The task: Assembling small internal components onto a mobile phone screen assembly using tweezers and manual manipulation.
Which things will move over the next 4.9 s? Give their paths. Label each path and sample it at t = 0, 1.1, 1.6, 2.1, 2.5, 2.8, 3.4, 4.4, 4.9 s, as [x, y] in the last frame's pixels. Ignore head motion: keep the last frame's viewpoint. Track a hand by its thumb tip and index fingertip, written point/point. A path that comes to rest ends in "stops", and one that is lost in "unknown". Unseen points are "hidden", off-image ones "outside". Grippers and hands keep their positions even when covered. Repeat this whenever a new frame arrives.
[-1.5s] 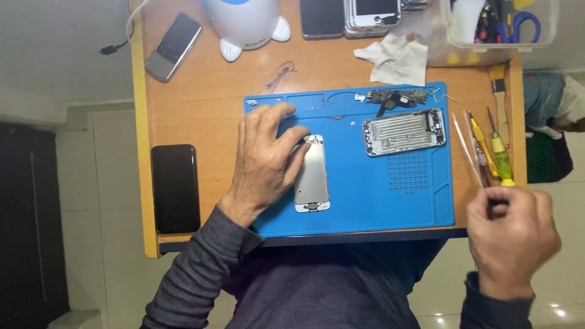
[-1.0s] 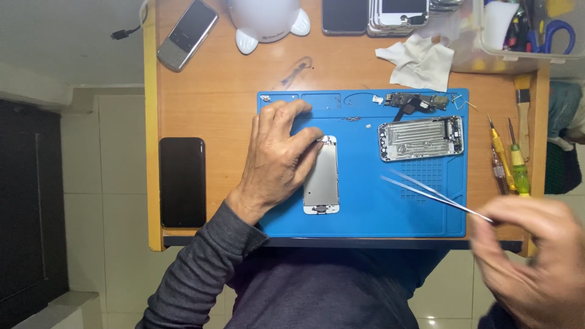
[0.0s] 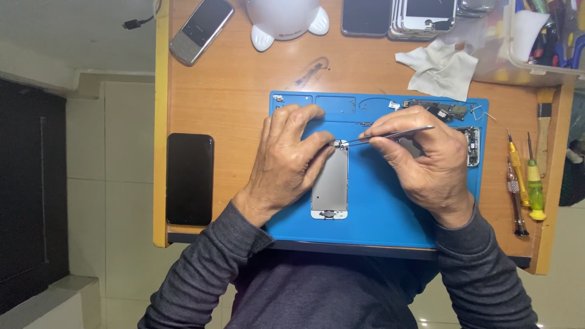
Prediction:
metal tweezers: [388, 135] [388, 136] [389, 129] [387, 127] [389, 127] [388, 127] [391, 124] [404, 124] [399, 157]
left hand: [334, 144]/[327, 140] [331, 142]/[327, 139] [331, 149]/[329, 140] [331, 144]/[328, 141] [334, 146]/[328, 139] [334, 145]/[327, 141] [334, 143]/[327, 140] [335, 146]/[329, 142] [321, 151]/[316, 148]
right hand: [370, 138]/[373, 133] [372, 139]/[377, 133] [375, 128]/[378, 126] [371, 129]/[372, 129] [372, 127]/[376, 127] [372, 127]/[376, 127] [376, 125]/[378, 123] [390, 124]/[393, 123] [383, 157]/[389, 150]

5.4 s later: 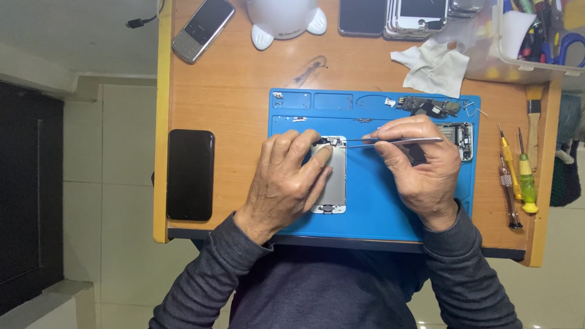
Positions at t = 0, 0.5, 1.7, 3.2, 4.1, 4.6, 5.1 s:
metal tweezers: [391, 142] [389, 145] [390, 142] [371, 130] [373, 123] [375, 118] [377, 117]
left hand: [327, 164]/[326, 149] [327, 164]/[326, 152] [335, 138]/[334, 135] [337, 137]/[334, 124] [336, 135]/[337, 127] [336, 132]/[338, 133] [336, 133]/[338, 137]
right hand: [376, 140]/[381, 137] [374, 145]/[377, 142] [368, 139]/[364, 129] [349, 128]/[348, 129] [349, 128]/[348, 125] [346, 130]/[343, 129] [344, 135]/[342, 132]

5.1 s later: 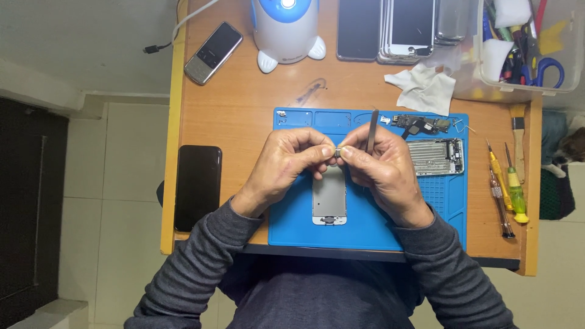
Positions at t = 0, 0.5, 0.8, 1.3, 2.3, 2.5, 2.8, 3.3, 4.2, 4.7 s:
metal tweezers: [372, 133] [388, 136] [361, 156] [363, 157] [349, 145] [348, 145] [360, 149] [388, 147] [384, 156] [379, 156]
left hand: [335, 148]/[337, 151] [329, 146]/[331, 148] [333, 149]/[333, 151] [331, 140]/[334, 149] [324, 159]/[327, 143] [324, 157]/[327, 146] [327, 157]/[328, 147] [330, 153]/[330, 151] stops
right hand: [343, 149]/[340, 147] [357, 139]/[358, 129] [341, 150]/[338, 143] [344, 151]/[343, 145] [339, 154]/[337, 146] [337, 154]/[336, 146] [349, 154]/[346, 146] [378, 143]/[359, 148] [367, 158]/[358, 149] [361, 158]/[355, 149]

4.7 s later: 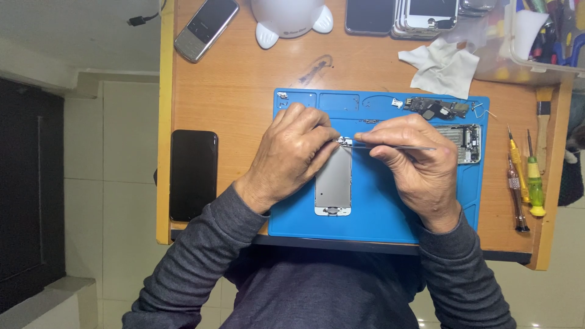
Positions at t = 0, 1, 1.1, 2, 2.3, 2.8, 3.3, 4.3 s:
metal tweezers: [391, 147] [390, 146] [390, 147] [400, 138] [400, 138] [398, 137] [399, 136] [400, 132]
right hand: [371, 149]/[364, 139] [368, 148]/[364, 138] [368, 148]/[362, 138] [382, 134]/[371, 133] [380, 133]/[370, 133] [379, 133]/[367, 135] [379, 132]/[369, 132] [380, 127]/[371, 129]

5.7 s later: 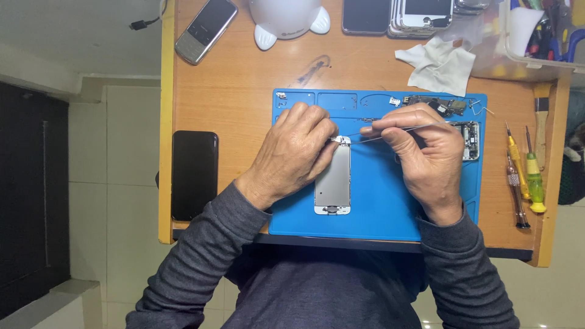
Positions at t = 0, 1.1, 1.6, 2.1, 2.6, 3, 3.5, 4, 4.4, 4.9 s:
metal tweezers: [400, 130] [397, 143] [399, 142] [382, 133] [378, 136] [372, 139] [411, 148] [395, 203] [378, 204] [378, 204]
left hand: [337, 139]/[327, 136] [336, 141]/[332, 135] [334, 140]/[332, 133] [332, 137]/[330, 132] [331, 134]/[329, 133] [330, 137]/[326, 137] [333, 131]/[330, 130] [330, 136]/[335, 134] [337, 138]/[337, 140] [336, 137]/[337, 127]
right hand: [383, 124]/[374, 126] [376, 139]/[368, 137] [382, 134]/[374, 134] [376, 130]/[366, 132] [371, 131]/[364, 133] [370, 134]/[363, 132] [393, 136]/[381, 135] [391, 197]/[389, 180] [391, 189]/[393, 175] [348, 136]/[341, 120]

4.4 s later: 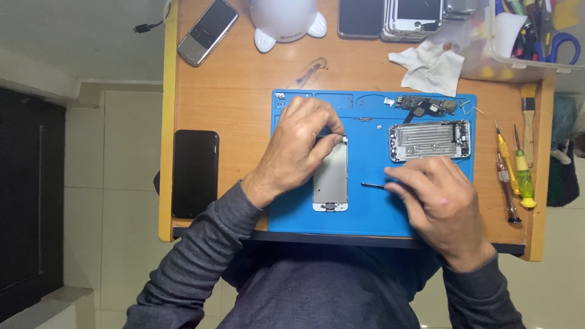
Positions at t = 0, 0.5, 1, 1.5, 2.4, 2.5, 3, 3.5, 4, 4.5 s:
left hand: [335, 135]/[336, 137] [335, 134]/[336, 125] [331, 136]/[331, 121] [332, 137]/[336, 122] [336, 142]/[338, 125] [336, 140]/[339, 126] [334, 140]/[338, 126] [340, 140]/[339, 130] [336, 135]/[340, 137] [335, 135]/[337, 138]
right hand: [388, 185]/[390, 171] [346, 133]/[339, 117] [343, 138]/[337, 130] [342, 139]/[337, 130] [346, 139]/[344, 131] [346, 139]/[344, 131] [344, 141]/[343, 131] [355, 131]/[350, 133] [352, 130]/[350, 131] [351, 134]/[346, 131]

